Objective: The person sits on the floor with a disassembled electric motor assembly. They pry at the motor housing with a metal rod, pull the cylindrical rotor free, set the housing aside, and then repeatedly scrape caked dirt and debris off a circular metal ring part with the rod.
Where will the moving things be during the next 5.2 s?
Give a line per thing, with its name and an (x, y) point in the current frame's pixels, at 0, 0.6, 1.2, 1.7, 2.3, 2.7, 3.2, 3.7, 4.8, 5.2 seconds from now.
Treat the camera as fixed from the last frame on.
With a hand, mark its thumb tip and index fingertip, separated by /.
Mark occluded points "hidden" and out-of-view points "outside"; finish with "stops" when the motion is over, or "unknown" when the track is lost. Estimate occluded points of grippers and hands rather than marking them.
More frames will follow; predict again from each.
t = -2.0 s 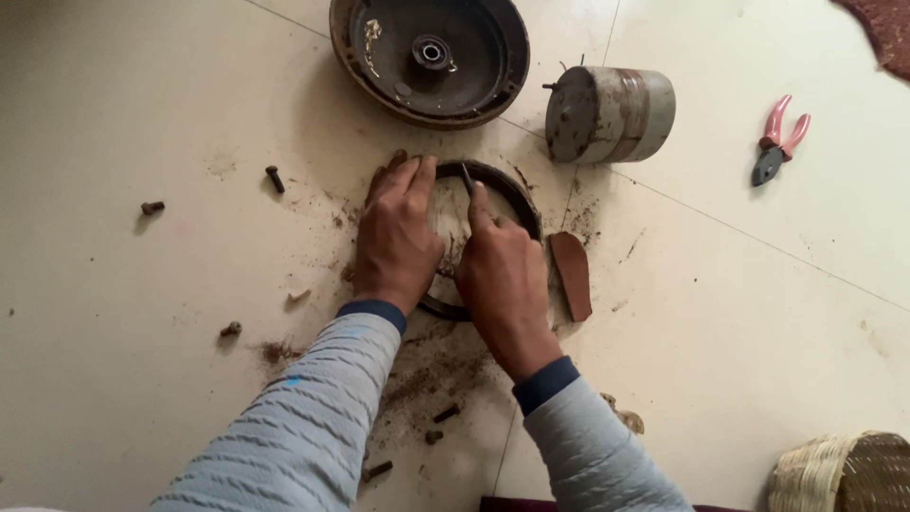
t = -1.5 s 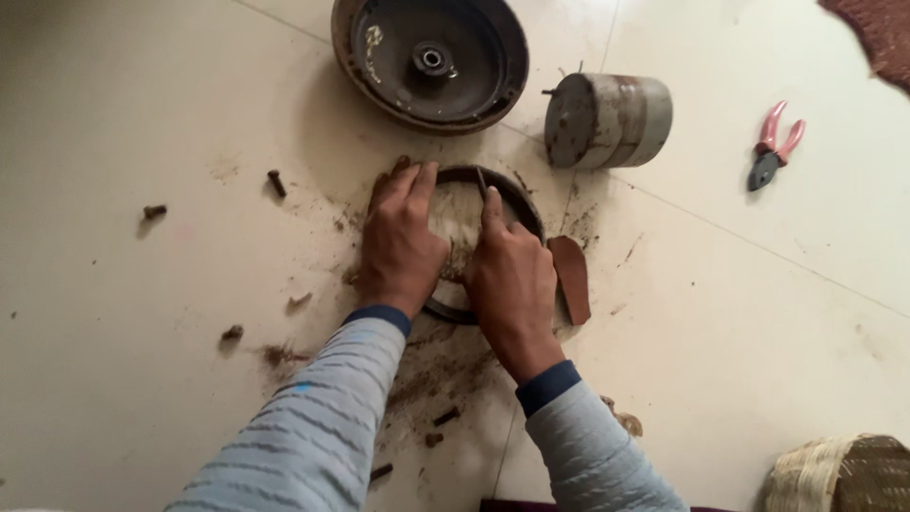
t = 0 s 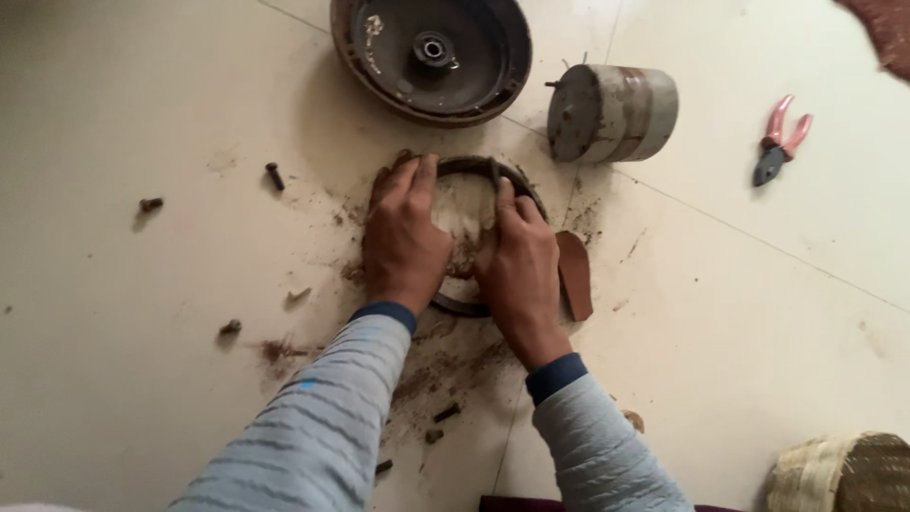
left hand: (423, 217)/(425, 155) (421, 217)/(423, 152) (426, 219)/(425, 152) (422, 217)/(424, 152) (442, 219)/(425, 151) (437, 218)/(425, 151) (441, 219)/(427, 152) (439, 220)/(426, 151) (451, 220)/(425, 151) (440, 215)/(424, 150)

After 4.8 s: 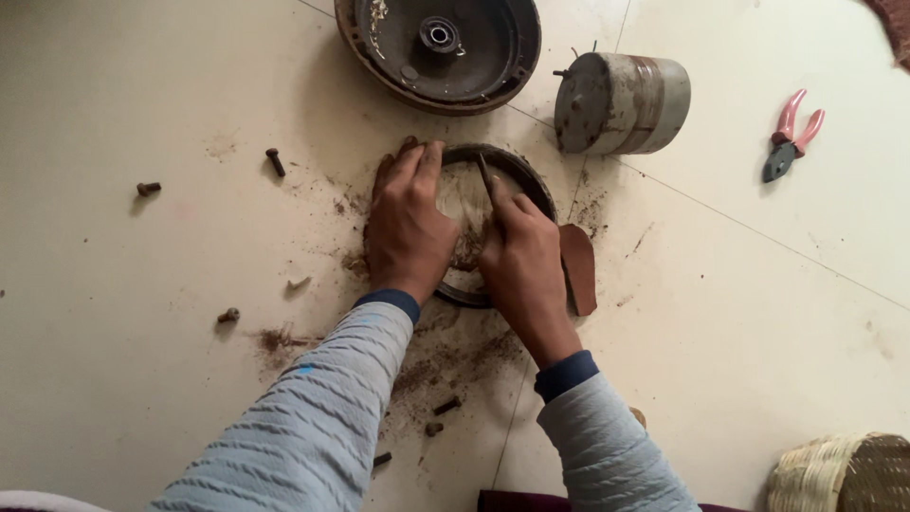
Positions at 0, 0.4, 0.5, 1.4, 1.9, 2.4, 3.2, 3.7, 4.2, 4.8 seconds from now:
metal rod with loop handle: (522, 257) (526, 257) (513, 260) (504, 260) (488, 260) (490, 263) (474, 269) stops
left hand: (455, 211)/(430, 139) (444, 206)/(429, 138) (447, 205)/(428, 139) (429, 191)/(421, 139) (433, 196)/(421, 139) (435, 196)/(421, 139) (421, 193)/(416, 138) stops
right hand: (495, 219)/(491, 167) (498, 217)/(495, 171) (491, 219)/(484, 175) (480, 213)/(477, 175) (473, 197)/(462, 170) (478, 191)/(455, 189) (465, 194)/(452, 194) (462, 195)/(454, 193) (461, 196)/(453, 190) (451, 194)/(440, 195)

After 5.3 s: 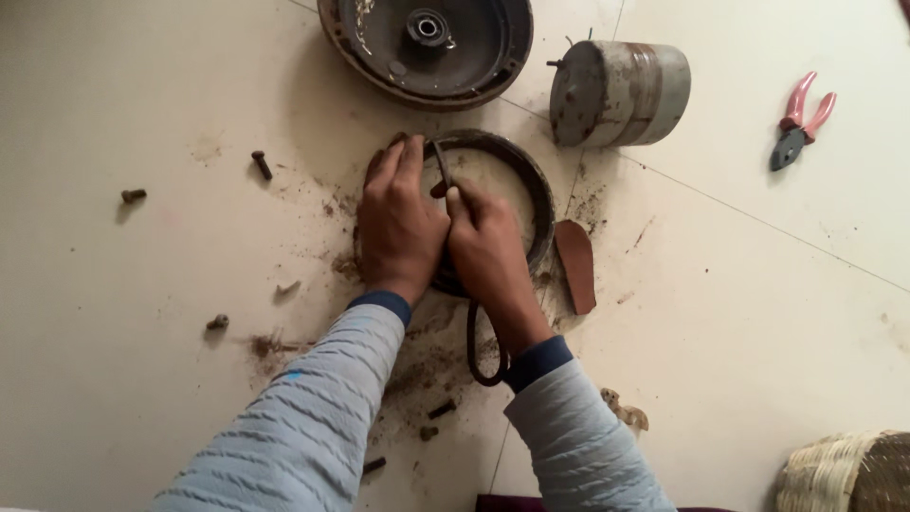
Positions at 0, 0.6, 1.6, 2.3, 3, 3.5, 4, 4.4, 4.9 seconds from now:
metal rod with loop handle: (468, 263) (469, 259) (466, 266) (470, 264) (487, 262) (490, 260) (492, 258) (486, 255) (485, 261)
right hand: (454, 188)/(448, 188) (462, 189)/(453, 187) (448, 192)/(441, 188) (453, 191)/(449, 179) (479, 187)/(485, 156) (474, 189)/(481, 148) (471, 185)/(476, 147) (468, 180)/(476, 139) (473, 188)/(473, 156)

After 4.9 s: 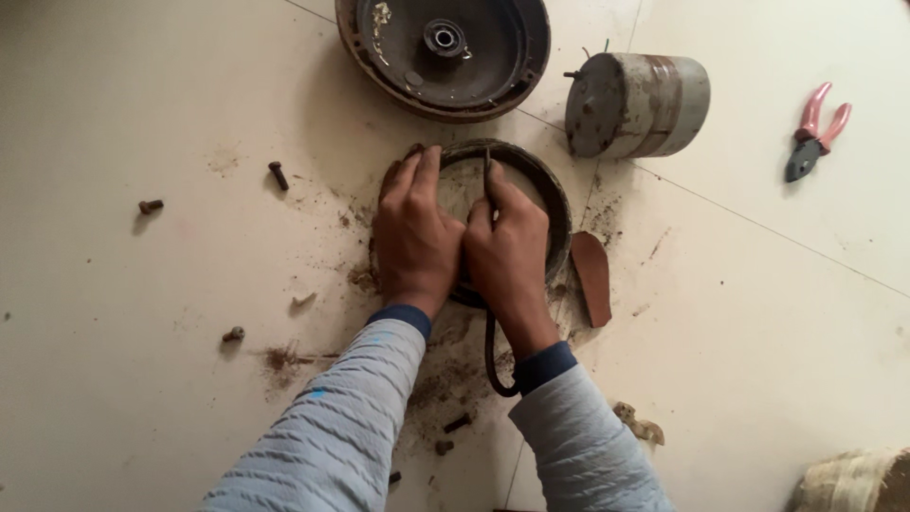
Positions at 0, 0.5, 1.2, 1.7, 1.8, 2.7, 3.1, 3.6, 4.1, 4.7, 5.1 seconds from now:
metal rod with loop handle: (496, 270) (495, 266) (522, 256) (530, 255) (526, 262) (639, 276) (605, 297) (606, 300) stops
left hand: (430, 201)/(429, 146) (433, 198)/(429, 144) (433, 200)/(433, 148) (434, 201)/(433, 148) (435, 200)/(434, 148) (446, 183)/(453, 143) (458, 154)/(468, 132) (452, 144)/(481, 125) (479, 162)/(473, 132) (450, 170)/(482, 134) (452, 167)/(484, 132)
right hand: (485, 195)/(486, 163) (480, 192)/(485, 152) (504, 182)/(513, 137) (502, 193)/(510, 136) (501, 202)/(510, 146) (607, 209)/(598, 187) (581, 232)/(582, 192) (577, 233)/(575, 200) stops

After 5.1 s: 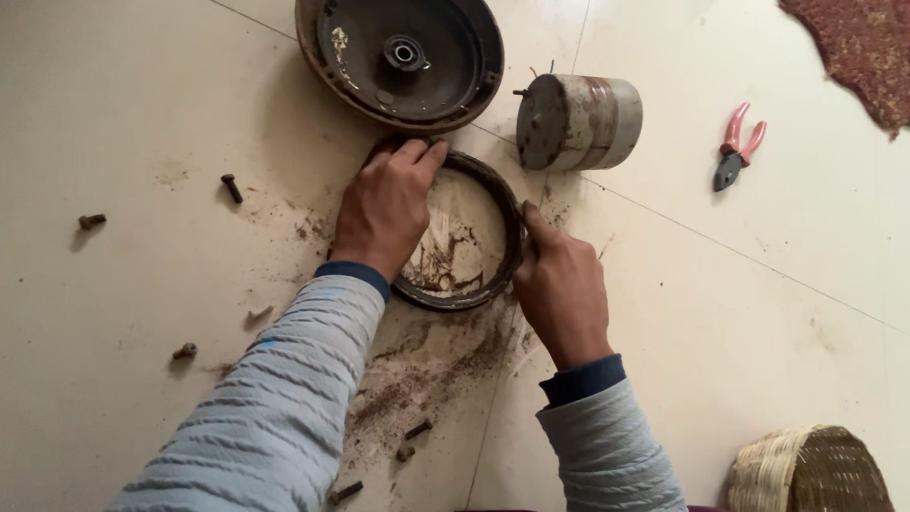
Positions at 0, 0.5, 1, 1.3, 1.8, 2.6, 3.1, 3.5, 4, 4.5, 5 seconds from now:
metal rod with loop handle: (557, 309) (554, 299) (576, 304) (589, 303) (582, 304) (576, 291) (581, 299) (575, 291) (590, 304) (574, 281) (562, 274)
left hand: (409, 174)/(440, 140) (408, 178)/(441, 142) (411, 179)/(442, 144) (409, 180)/(441, 143) (403, 179)/(438, 143) (405, 179)/(439, 144) (406, 179)/(440, 143) (406, 181)/(441, 145) (410, 181)/(440, 145) (417, 171)/(442, 142) (425, 153)/(466, 142)
right hand: (532, 242)/(523, 203) (528, 235)/(517, 191) (533, 223)/(537, 210) (532, 226)/(533, 211) (526, 226)/(523, 211) (522, 216)/(520, 213) (521, 218)/(519, 219) (521, 219)/(519, 220) (545, 220)/(543, 193) (562, 209)/(544, 197) (559, 207)/(557, 166)

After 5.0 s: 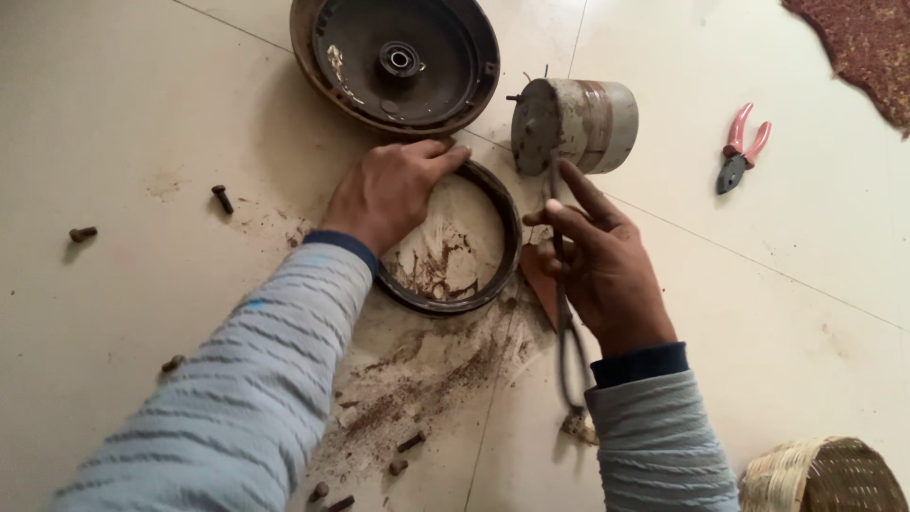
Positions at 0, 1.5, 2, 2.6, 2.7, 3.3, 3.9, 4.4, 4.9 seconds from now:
dark circular metal ring: (442, 235) (415, 203) (420, 204) (424, 207) (424, 205) (429, 206) (429, 208) (431, 210) (424, 199)
metal rod with loop handle: (562, 282) (479, 258) (527, 283) (522, 286) (516, 267) (514, 264) (512, 269) (517, 283) (510, 261)
left hand: (423, 161)/(464, 150) (345, 214)/(327, 167) (362, 202)/(331, 153) (357, 212)/(341, 154) (360, 210)/(342, 154) (368, 202)/(353, 152) stops
right hand: (557, 214)/(555, 173) (471, 209)/(460, 201) (500, 227)/(500, 215) (492, 226)/(494, 228) (492, 225)/(496, 227) (497, 218)/(494, 216) (502, 222)/(504, 211) (498, 228)/(496, 220) (503, 200)/(500, 190)

